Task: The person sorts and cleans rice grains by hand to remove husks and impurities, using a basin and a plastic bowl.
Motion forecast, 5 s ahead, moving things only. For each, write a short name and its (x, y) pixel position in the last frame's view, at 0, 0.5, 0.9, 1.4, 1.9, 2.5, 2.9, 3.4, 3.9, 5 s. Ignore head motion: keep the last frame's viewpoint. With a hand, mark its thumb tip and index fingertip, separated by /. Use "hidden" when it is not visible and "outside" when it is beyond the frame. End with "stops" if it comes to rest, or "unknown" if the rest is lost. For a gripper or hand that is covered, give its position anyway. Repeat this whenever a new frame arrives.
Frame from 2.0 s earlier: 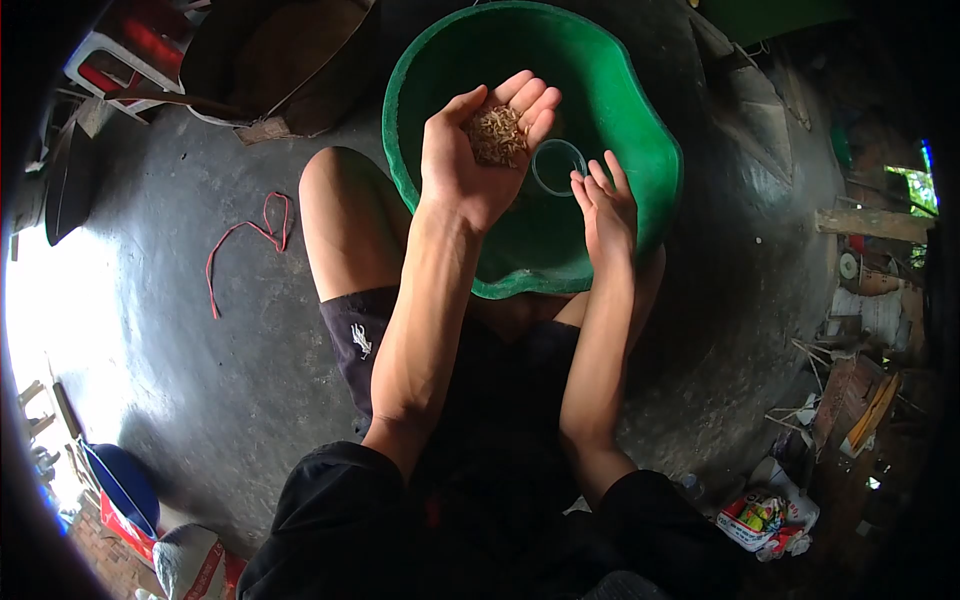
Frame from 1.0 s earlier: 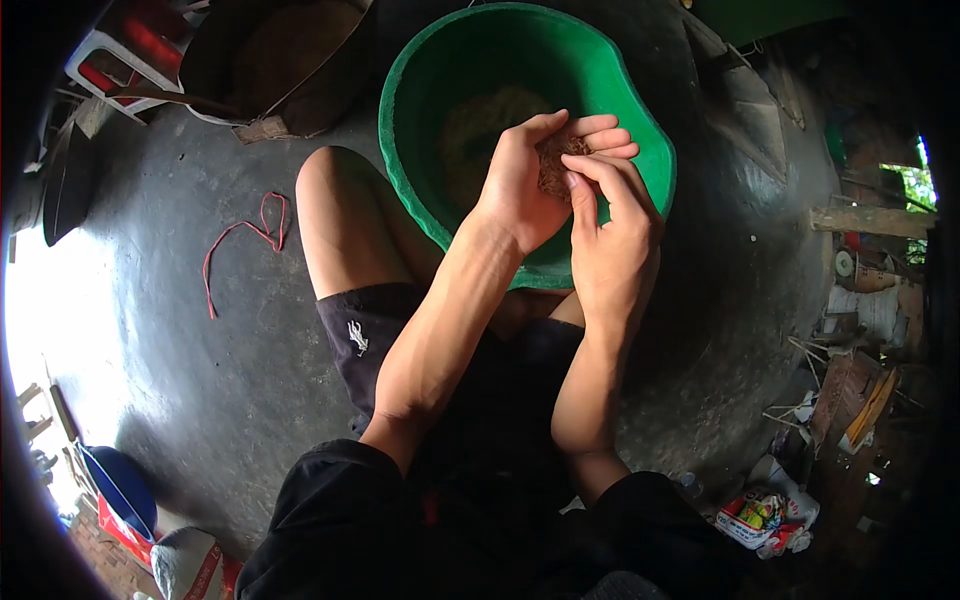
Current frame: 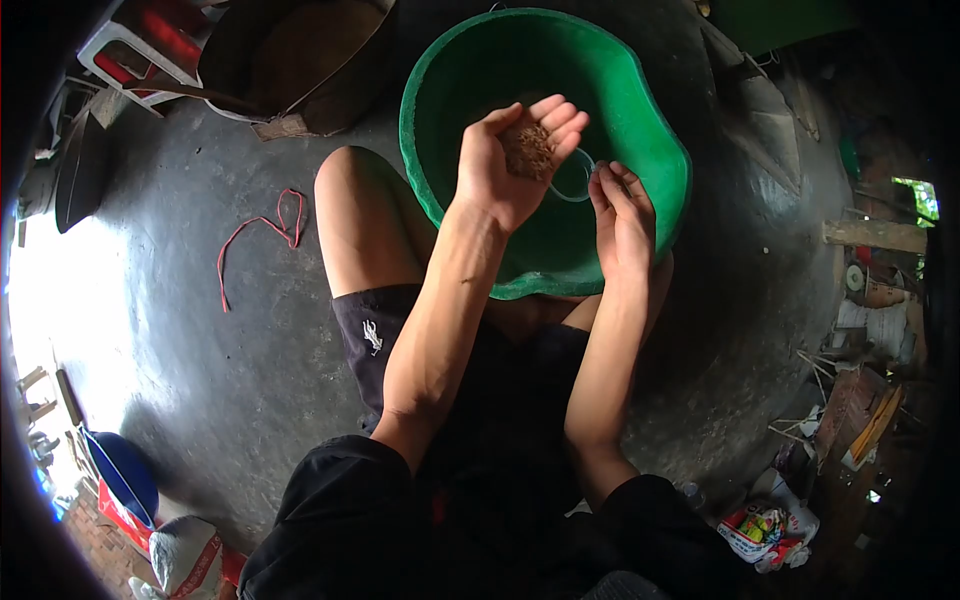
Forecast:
handful of brown rice grains: (526, 150) (520, 148) (526, 148) (548, 152) (575, 160) (568, 166) (567, 168) (541, 154) (534, 151) (588, 165)
left hand: (518, 109)/(560, 99) (508, 107)/(551, 95) (514, 109)/(557, 97) (530, 111)/(580, 105) (568, 128)/(625, 137) (560, 127)/(614, 128) (555, 127)/(603, 123) (524, 114)/(571, 105) (520, 112)/(565, 102) (584, 130)/(650, 144)
right hand: (608, 173)/(611, 162) (612, 177)/(614, 170) (612, 179)/(616, 167) (563, 206)/(567, 171) (576, 195)/(570, 176) (585, 180)/(583, 169) (607, 178)/(594, 166) (624, 172)/(613, 162) (628, 166)/(625, 154) (597, 192)/(596, 167)

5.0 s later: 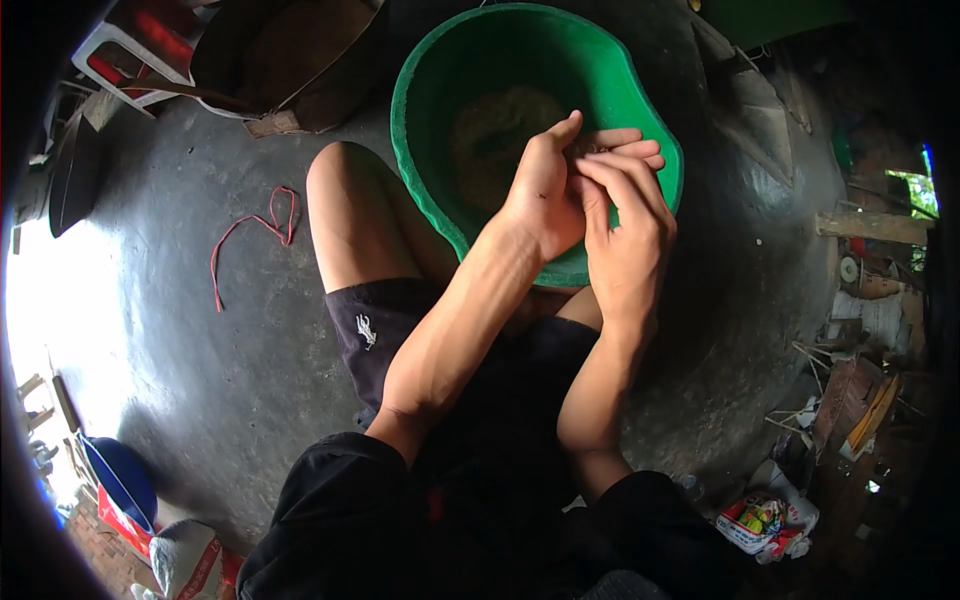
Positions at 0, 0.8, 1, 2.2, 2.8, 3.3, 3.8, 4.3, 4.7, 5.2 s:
handful of brown rice grains: (579, 154) (620, 203) (621, 202) (529, 146) (545, 153) (550, 154) (559, 153) (569, 165) (567, 165) (552, 149)
left hand: (575, 120)/(641, 133) (612, 150)/(669, 155) (613, 149)/(666, 156) (508, 105)/(557, 91) (526, 110)/(577, 99) (536, 111)/(584, 102) (549, 117)/(600, 110) (557, 123)/(608, 117) (553, 124)/(604, 120) (542, 105)/(593, 98)
right hand: (589, 180)/(587, 154) (689, 183)/(678, 163) (688, 186)/(681, 166) (610, 162)/(607, 152) (598, 165)/(604, 146) (587, 183)/(588, 155) (579, 176)/(576, 160) (615, 162)/(608, 149) (607, 163)/(601, 151) (620, 160)/(624, 147)

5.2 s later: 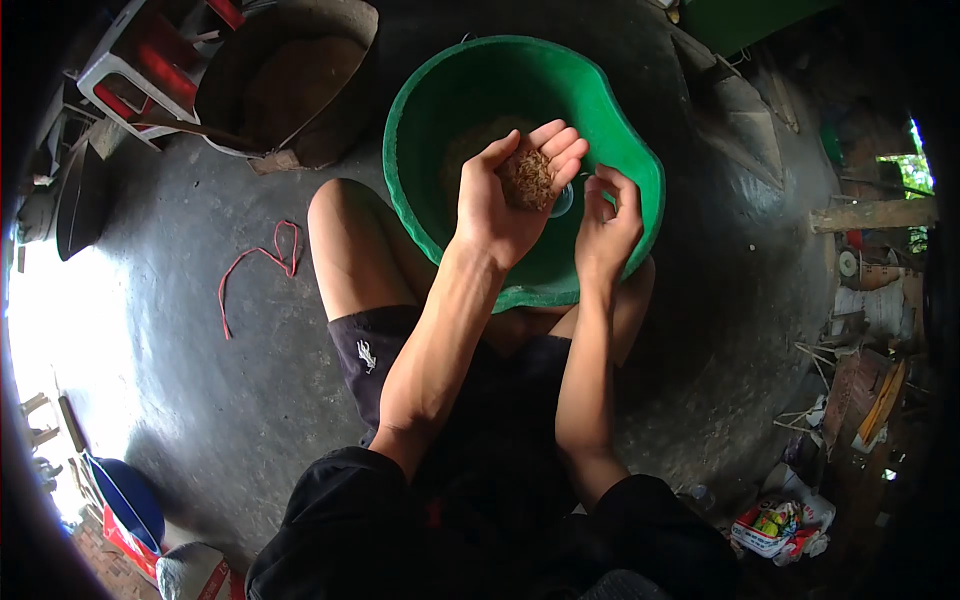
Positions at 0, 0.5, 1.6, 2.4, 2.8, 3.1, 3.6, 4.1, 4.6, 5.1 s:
handful of brown rice grains: (526, 177) (544, 195) (576, 206) (576, 209) (565, 207) (565, 207) (510, 178) (504, 174) (544, 192) (559, 183)
left hand: (514, 137)/(561, 126) (524, 136)/(587, 120) (563, 152)/(605, 146) (558, 154)/(615, 145) (545, 153)/(602, 143) (547, 154)/(603, 145) (494, 134)/(544, 114) (487, 130)/(537, 110) (531, 138)/(594, 123) (546, 149)/(609, 137)
right hand: (594, 181)/(597, 169) (581, 188)/(565, 156) (609, 180)/(599, 171) (623, 181)/(612, 173) (615, 181)/(604, 173) (621, 178)/(609, 167) (596, 182)/(590, 171) (589, 166)/(586, 156) (560, 232)/(548, 195) (566, 219)/(554, 200)

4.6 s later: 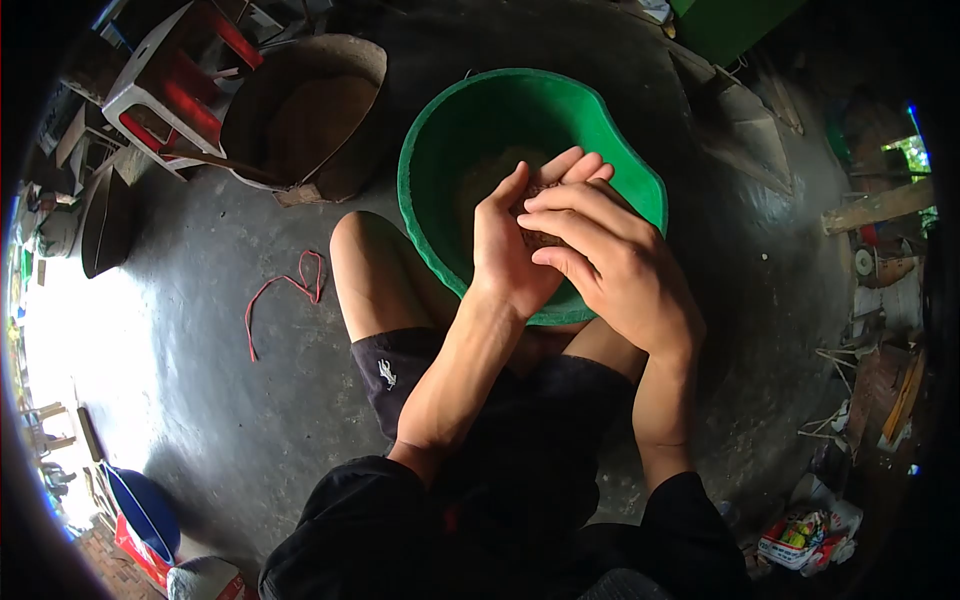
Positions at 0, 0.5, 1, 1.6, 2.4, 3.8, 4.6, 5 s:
handful of brown rice grains: (540, 214) (553, 206) (562, 229) (559, 226) (550, 219) (515, 204) (541, 212) (556, 216)
left hand: (525, 166)/(581, 148) (539, 175)/(596, 159) (539, 179)/(593, 169) (540, 181)/(588, 170) (531, 177)/(577, 164) (497, 166)/(537, 149) (518, 162)/(581, 148) (524, 165)/(587, 155)
right hand: (552, 249)/(537, 216) (558, 237)/(545, 220) (603, 211)/(601, 179) (603, 198)/(597, 177) (604, 192)/(599, 177) (586, 193)/(581, 183) (536, 224)/(521, 204) (537, 229)/(525, 201)

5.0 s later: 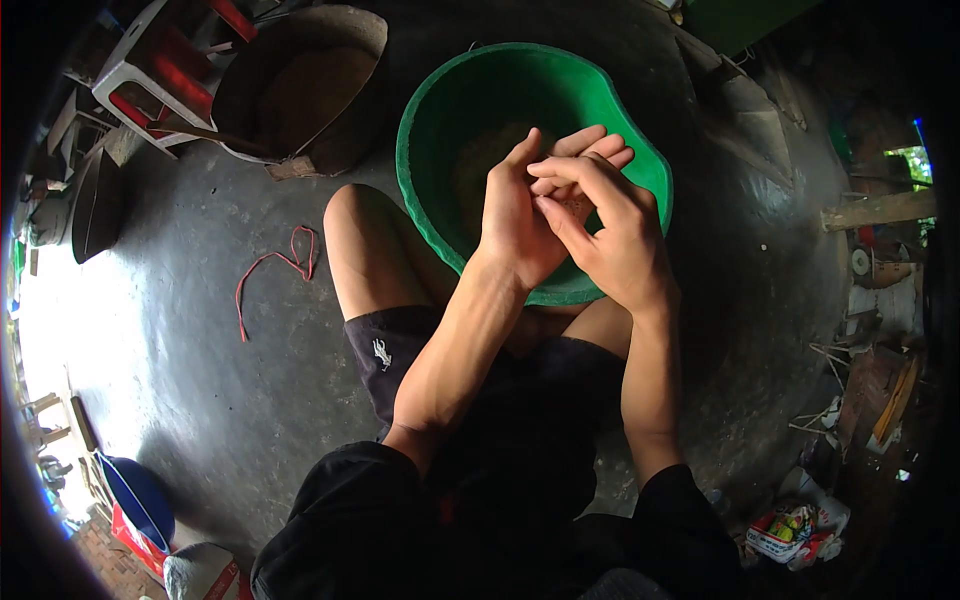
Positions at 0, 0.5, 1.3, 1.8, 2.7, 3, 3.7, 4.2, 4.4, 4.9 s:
handful of brown rice grains: (567, 192) (562, 195) (528, 178) (539, 181) (557, 195) (563, 192) (563, 193) (525, 177) (517, 173) (510, 170)
left hand: (536, 136)/(602, 130) (541, 144)/(600, 137) (505, 135)/(557, 119) (527, 138)/(573, 124) (549, 142)/(605, 127) (551, 144)/(603, 131) (552, 149)/(602, 136) (514, 136)/(557, 117) (502, 134)/(544, 111) (498, 134)/(537, 111)
right hand: (549, 204)/(538, 173) (602, 179)/(608, 165) (578, 170)/(571, 164) (603, 168)/(602, 160) (578, 179)/(572, 161) (608, 170)/(607, 157) (617, 172)/(619, 160) (618, 165)/(617, 154) (591, 166)/(593, 160) (590, 170)/(591, 162)

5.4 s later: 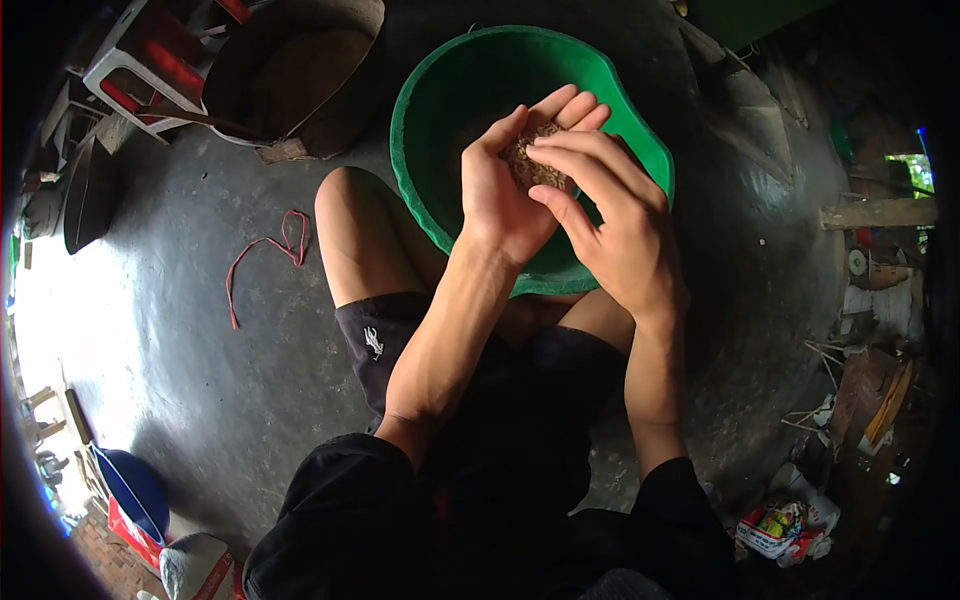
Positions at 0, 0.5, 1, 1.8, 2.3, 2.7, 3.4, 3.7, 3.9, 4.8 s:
handful of brown rice grains: (534, 162) (533, 168) (550, 176) (548, 174) (539, 165) (526, 158) (550, 165) (550, 169) (551, 170) (525, 160)
left hand: (520, 111)/(573, 88) (529, 116)/(592, 98) (533, 124)/(587, 110) (528, 123)/(581, 112) (521, 121)/(569, 105) (507, 113)/(556, 90) (532, 113)/(591, 95) (537, 117)/(596, 104) (537, 116)/(593, 104) (505, 121)/(549, 101)
right hand: (549, 187)/(542, 147) (543, 168)/(530, 134) (567, 150)/(565, 131) (574, 151)/(578, 128) (608, 146)/(616, 133) (575, 165)/(580, 157) (593, 165)/(578, 137) (593, 165)/(574, 146) (591, 158)/(575, 146) (613, 141)/(602, 132)

